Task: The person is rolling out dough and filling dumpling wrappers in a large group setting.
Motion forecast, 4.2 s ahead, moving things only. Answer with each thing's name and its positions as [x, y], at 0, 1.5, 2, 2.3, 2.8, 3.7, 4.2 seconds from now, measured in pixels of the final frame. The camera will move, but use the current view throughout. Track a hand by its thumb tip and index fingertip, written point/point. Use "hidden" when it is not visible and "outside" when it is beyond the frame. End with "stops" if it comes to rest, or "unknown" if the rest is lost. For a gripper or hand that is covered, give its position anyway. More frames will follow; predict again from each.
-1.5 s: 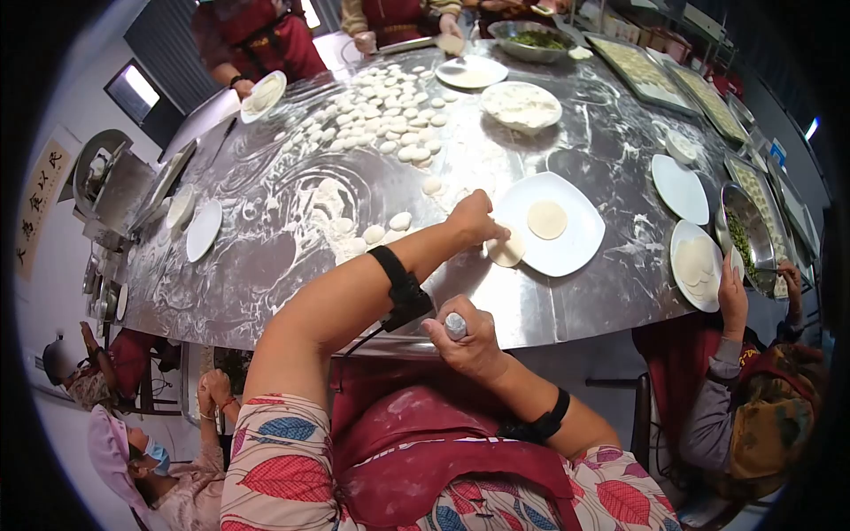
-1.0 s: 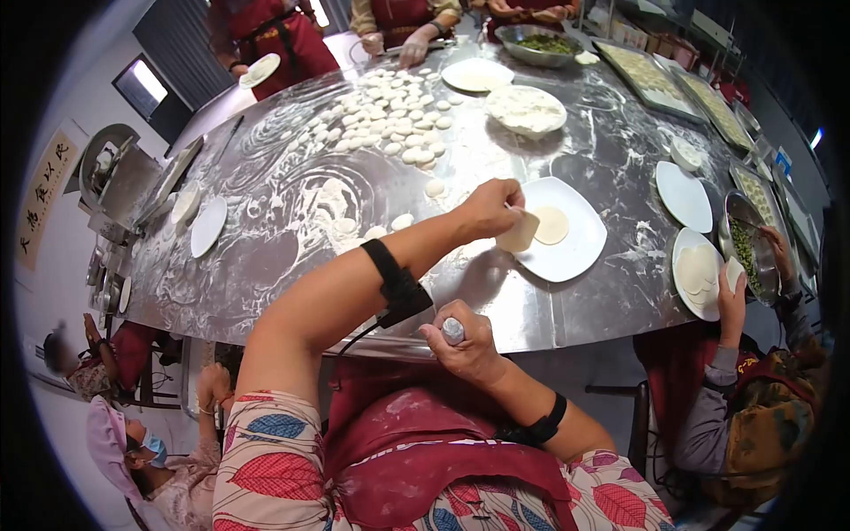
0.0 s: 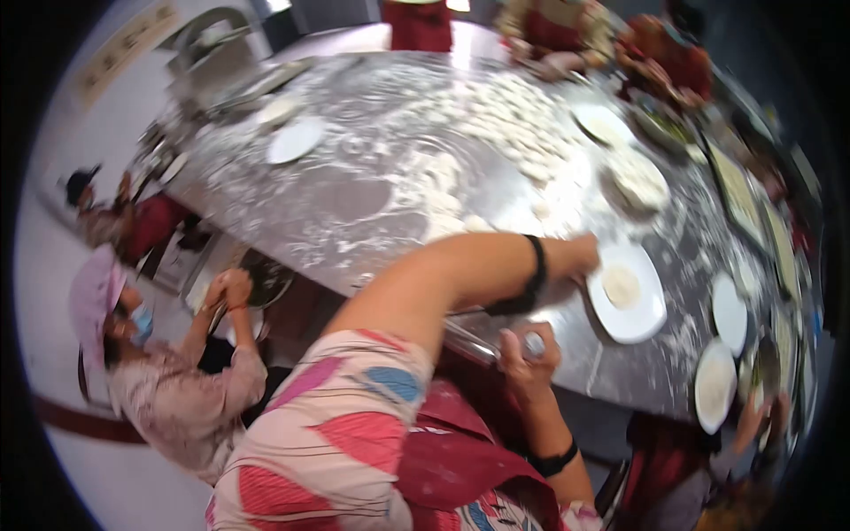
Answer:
steel rolling pin with upright handle: [467, 341] [427, 310] [430, 314] [446, 289] [452, 284] [449, 287] [444, 302]
white squarish plate: [626, 292] [363, 204] stops
round dough wrapper: [620, 285] [356, 207] stops
round piece of dough: hidden [436, 244] [453, 279] [466, 275] [475, 269] [475, 274] [471, 280]
left hand: [588, 274]/[578, 266] [435, 240]/[431, 225] [452, 273]/[455, 267] [462, 274]/[465, 271] stops
right hand: [504, 332]/[519, 334] [514, 293]/[524, 301] [515, 298]/[523, 304] [516, 246]/[526, 255] [516, 237]/[527, 247] [517, 238]/[526, 245] [518, 265]/[526, 269]

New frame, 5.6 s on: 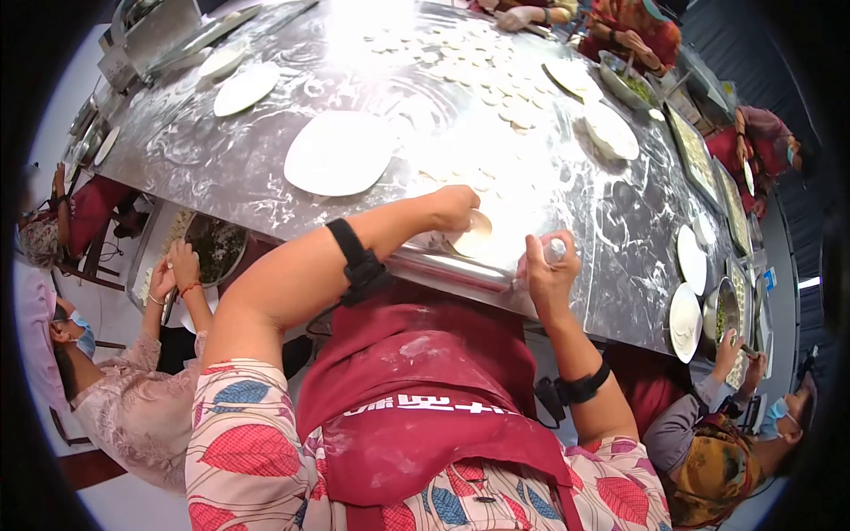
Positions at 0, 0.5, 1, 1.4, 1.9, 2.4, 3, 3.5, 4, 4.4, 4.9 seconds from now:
steel rolling pin with upright handle: [452, 267] [447, 264] [444, 272] [432, 267] [436, 268] [451, 255] [450, 252] [448, 264] [447, 260] [447, 266] [453, 252]
round piece of dough: [471, 234] [470, 236] [466, 236] [410, 186] [342, 129] stops
round piece of dough: hidden hidden hidden [441, 171] [451, 200] [461, 231] [471, 235] [468, 237] [470, 237] [472, 238] [476, 233]
left hand: [468, 224]/[470, 218] [459, 227]/[462, 223] [465, 234]/[466, 219] [385, 126]/[379, 120] [462, 172]/[466, 157] [466, 228]/[464, 223] [467, 230]/[471, 225] [460, 227]/[460, 219] [458, 236]/[458, 231] [462, 232]/[458, 227] [470, 232]/[462, 228]
right hand: [528, 239]/[537, 245] [527, 233]/[537, 239] [531, 250]/[539, 257] [531, 250]/[538, 258] [529, 251]/[538, 258] [529, 219]/[538, 227] [526, 207]/[535, 212] [528, 232]/[537, 236] [528, 223]/[535, 226] [527, 236]/[535, 243] [527, 208]/[537, 217]

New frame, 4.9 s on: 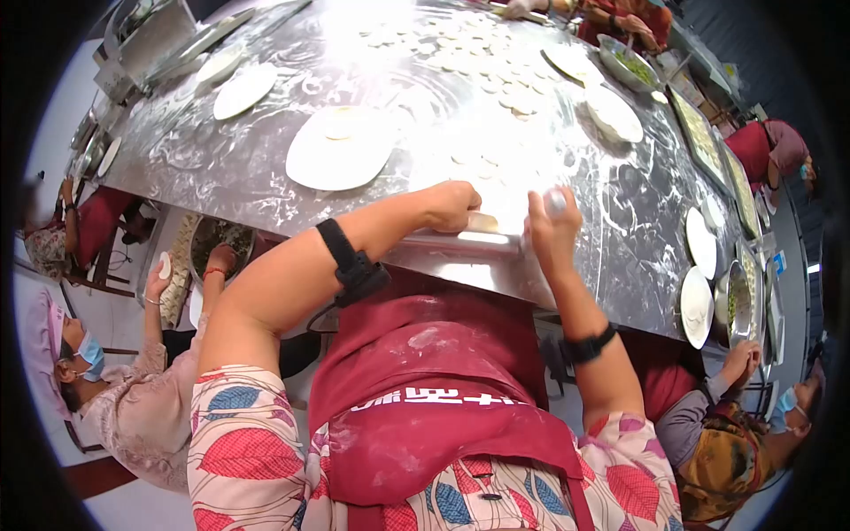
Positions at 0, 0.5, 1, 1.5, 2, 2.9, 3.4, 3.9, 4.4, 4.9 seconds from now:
steel rolling pin with upright handle: [458, 242] [458, 228] [456, 222] [451, 230] [436, 255] [454, 261] [461, 236] [454, 257] [455, 247] [457, 230]
round piece of dough: [481, 222] [485, 211] [486, 207] [476, 212] [374, 140] [334, 146] stops
round piece of dough: hidden hidden hidden hidden hidden [494, 202] [470, 216] [478, 232] [477, 227] [481, 216]
left hand: [475, 221]/[467, 216] [475, 214]/[471, 212] [481, 210]/[477, 205] [474, 216]/[466, 210] [365, 133]/[366, 123] [496, 209]/[499, 200] [471, 216]/[470, 209] [469, 221]/[471, 214] [471, 222]/[468, 222] [471, 211]/[467, 208]
right hand: [531, 194]/[542, 203] [526, 176]/[537, 180] [526, 172]/[535, 178] [528, 174]/[537, 178] [536, 228]/[545, 238] [534, 238]/[542, 246] [530, 188]/[539, 193] [532, 225]/[543, 233] [532, 205]/[542, 214] [527, 177]/[538, 184]

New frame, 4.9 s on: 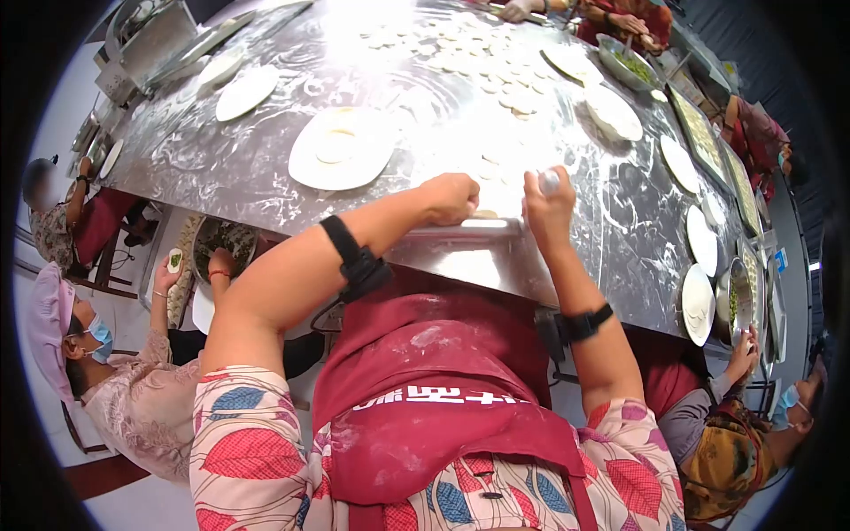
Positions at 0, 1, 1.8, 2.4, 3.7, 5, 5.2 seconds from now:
steel rolling pin with upright handle: [458, 228] [460, 230] [458, 222] [463, 239] [444, 255] [460, 265] [458, 265]
round piece of dough: [482, 214] [489, 211] [487, 207] [485, 218] hidden [346, 153] [346, 153]
left hand: [471, 210]/[468, 207] [483, 213]/[477, 214] [479, 208]/[477, 203] [478, 217]/[477, 211] [433, 132]/[436, 122] [483, 218]/[483, 202] [489, 223]/[488, 211]
right hand: [527, 175]/[538, 182] [528, 175]/[539, 181] [524, 168]/[535, 174] [531, 194]/[543, 200] [533, 235]/[543, 241] [532, 241]/[544, 248] [533, 245]/[542, 250]

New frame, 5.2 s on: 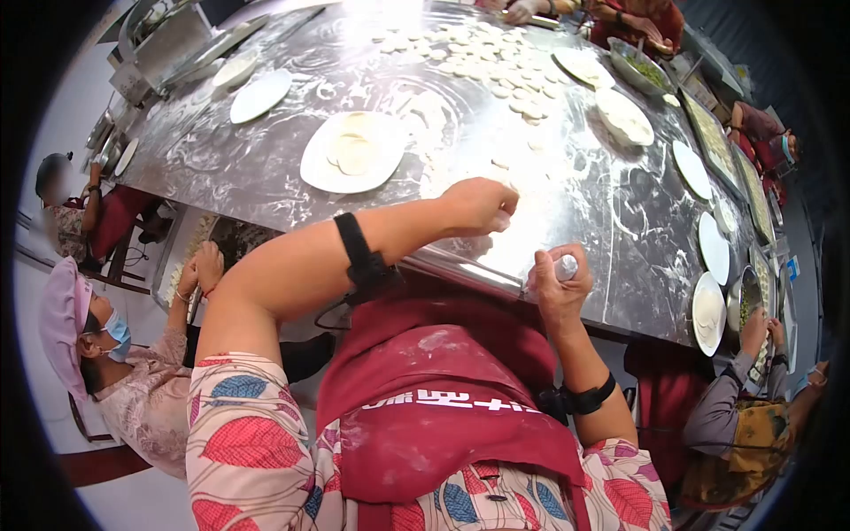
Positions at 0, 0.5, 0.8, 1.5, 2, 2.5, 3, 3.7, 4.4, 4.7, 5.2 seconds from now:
steel rolling pin with upright handle: [465, 271] [468, 240] [470, 242] [463, 264] [461, 261] [468, 241] [472, 232] [467, 265] [468, 225] [460, 270] [447, 258]
round piece of dough: [499, 222] [484, 224] [481, 226] [480, 238] [484, 238] [491, 225] [494, 218] [490, 238] [486, 211] [483, 242] [368, 152]
left hand: [497, 229]/[497, 216] [483, 226]/[483, 222] [475, 225]/[478, 221] [474, 226]/[473, 220] [474, 230]/[473, 223] [484, 226]/[479, 222] [490, 221]/[486, 217] [482, 220]/[485, 220] [485, 215]/[483, 210] [485, 238]/[481, 227] [388, 124]/[385, 116]
right hand: [540, 251]/[549, 257] [540, 200]/[544, 205] [539, 193]/[545, 203] [541, 233]/[547, 243] [539, 233]/[547, 243] [539, 195]/[546, 203] [533, 178]/[543, 189] [540, 238]/[547, 249] [536, 180]/[542, 189] [542, 240]/[550, 249] [541, 239]/[549, 249]

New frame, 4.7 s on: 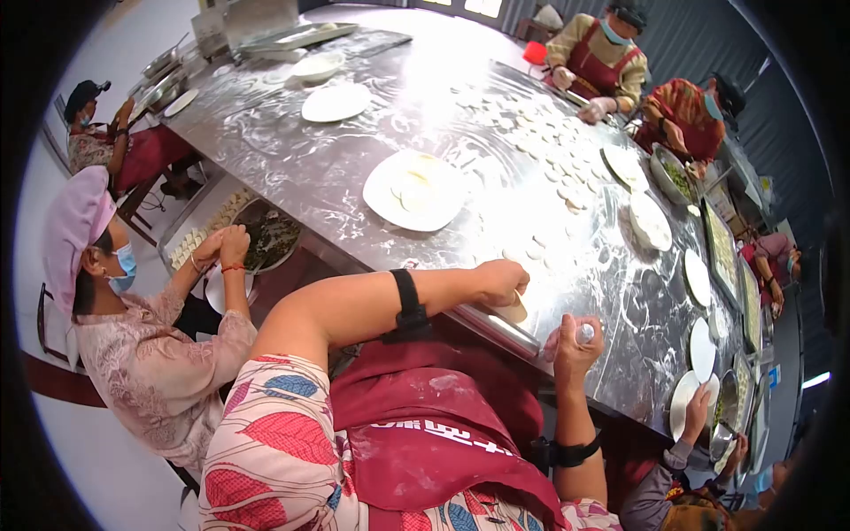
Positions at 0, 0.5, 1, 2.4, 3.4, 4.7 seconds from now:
steel rolling pin with upright handle: [489, 325] [482, 312] [498, 322] [505, 311] [502, 292] [503, 309]
round piece of dough: [507, 307] [430, 197] stops
round piece of dough: hidden [517, 253] [527, 254] [524, 301] [526, 279] [521, 293]
left hand: [515, 303]/[513, 293] [460, 178]/[458, 169] [511, 254]/[512, 246] [516, 294]/[514, 288] [515, 281]/[512, 276] [509, 291]/[509, 288]
right hand: [565, 316]/[570, 325] [565, 315]/[570, 324] [564, 314]/[570, 325] [570, 285]/[575, 296] [571, 256]/[574, 263] [572, 281]/[575, 281]

